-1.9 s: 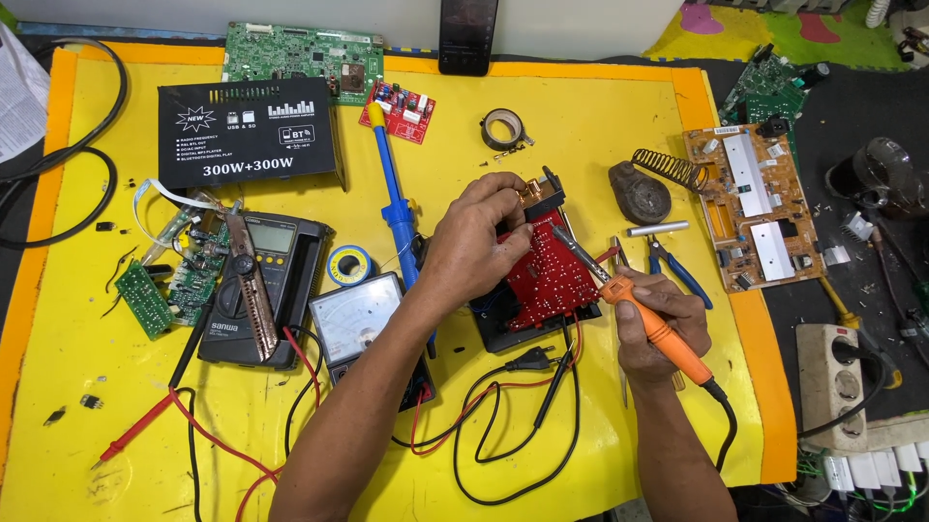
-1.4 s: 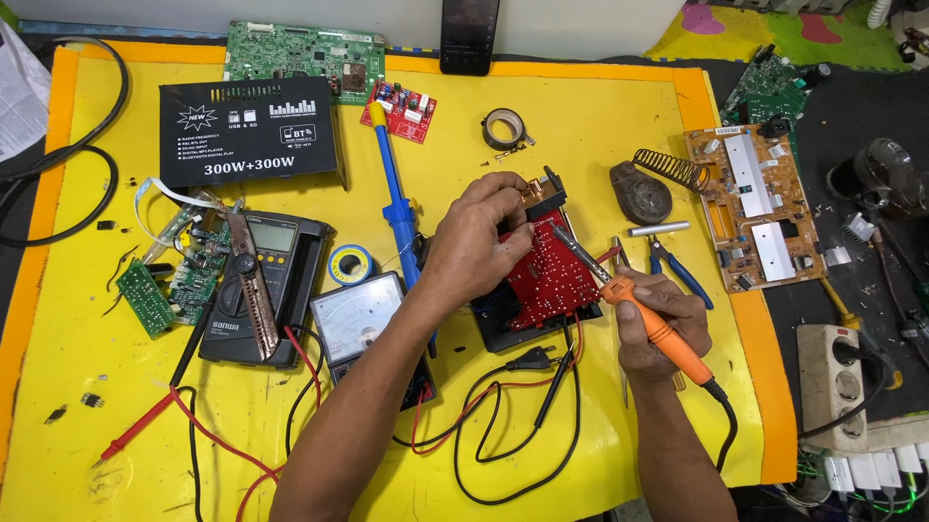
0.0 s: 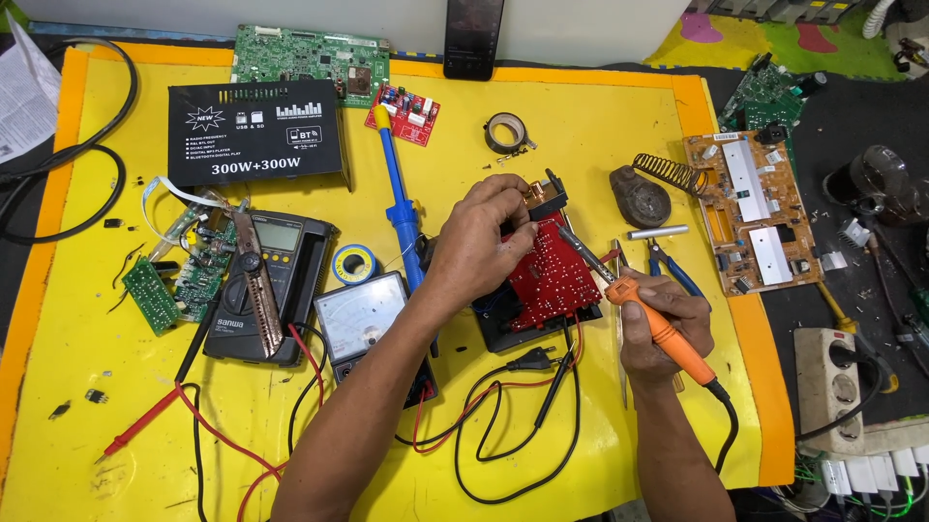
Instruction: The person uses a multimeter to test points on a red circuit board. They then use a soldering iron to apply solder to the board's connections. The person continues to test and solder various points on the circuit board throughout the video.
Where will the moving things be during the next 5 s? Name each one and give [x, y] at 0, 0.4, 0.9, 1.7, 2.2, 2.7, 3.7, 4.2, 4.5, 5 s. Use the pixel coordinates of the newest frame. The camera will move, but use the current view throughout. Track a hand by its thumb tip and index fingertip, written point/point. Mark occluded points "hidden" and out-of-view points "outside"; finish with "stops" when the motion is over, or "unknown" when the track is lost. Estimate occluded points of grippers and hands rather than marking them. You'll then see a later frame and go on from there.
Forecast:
orange soldering iron: [637, 307] [634, 306] [633, 308] [653, 283] [588, 268] [589, 268] [648, 285] [651, 268] [667, 263] [561, 287]
red circuit board in black amplifier chassis: [547, 270] [547, 270] [548, 270] [544, 277] [527, 295] [527, 275] [535, 268] [545, 257] [549, 252] [549, 244]
left hand: [533, 227]/[523, 230] [533, 228]/[524, 231] [532, 229]/[523, 232] [513, 234]/[506, 231] [546, 269]/[545, 267] [475, 249]/[475, 244] [465, 250]/[470, 250] [475, 253]/[479, 256] [486, 267]/[490, 267] [509, 300]/[515, 301]
right hand: [632, 303]/[645, 299] [629, 299]/[644, 296] [622, 302]/[638, 298] [620, 291]/[637, 276] [554, 277]/[567, 269] [531, 299]/[570, 262] [580, 328]/[637, 282] [582, 304]/[643, 252] [602, 293]/[656, 252] [532, 303]/[543, 292]

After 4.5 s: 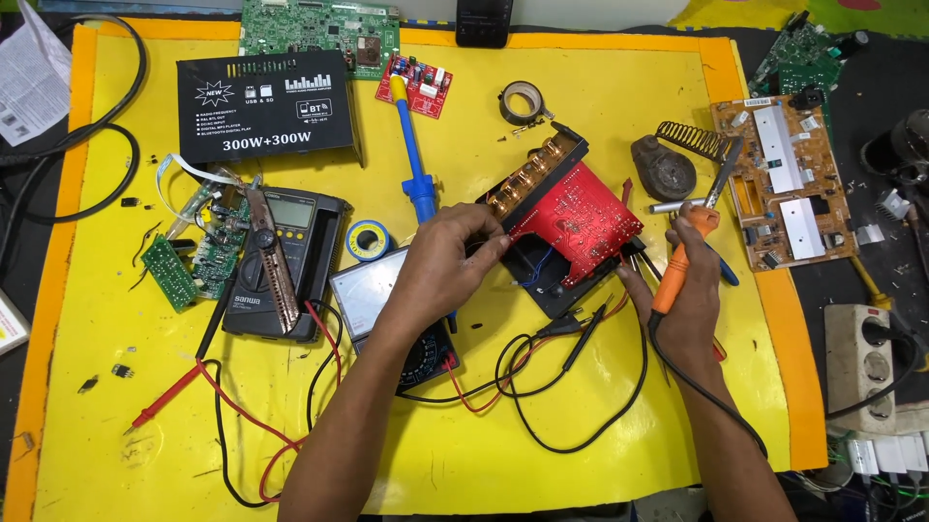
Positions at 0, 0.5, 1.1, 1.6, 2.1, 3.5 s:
orange soldering iron: [692, 236] [580, 262] [636, 286] [621, 278] stops
left hand: [502, 241]/[506, 241] [525, 274]/[532, 275] [498, 244]/[495, 246] stops
right hand: [622, 269]/[681, 224] [550, 279]/[561, 267] [636, 286]/[637, 277] [621, 278]/[622, 268] [619, 276]/[619, 266] [611, 288]/[619, 272]

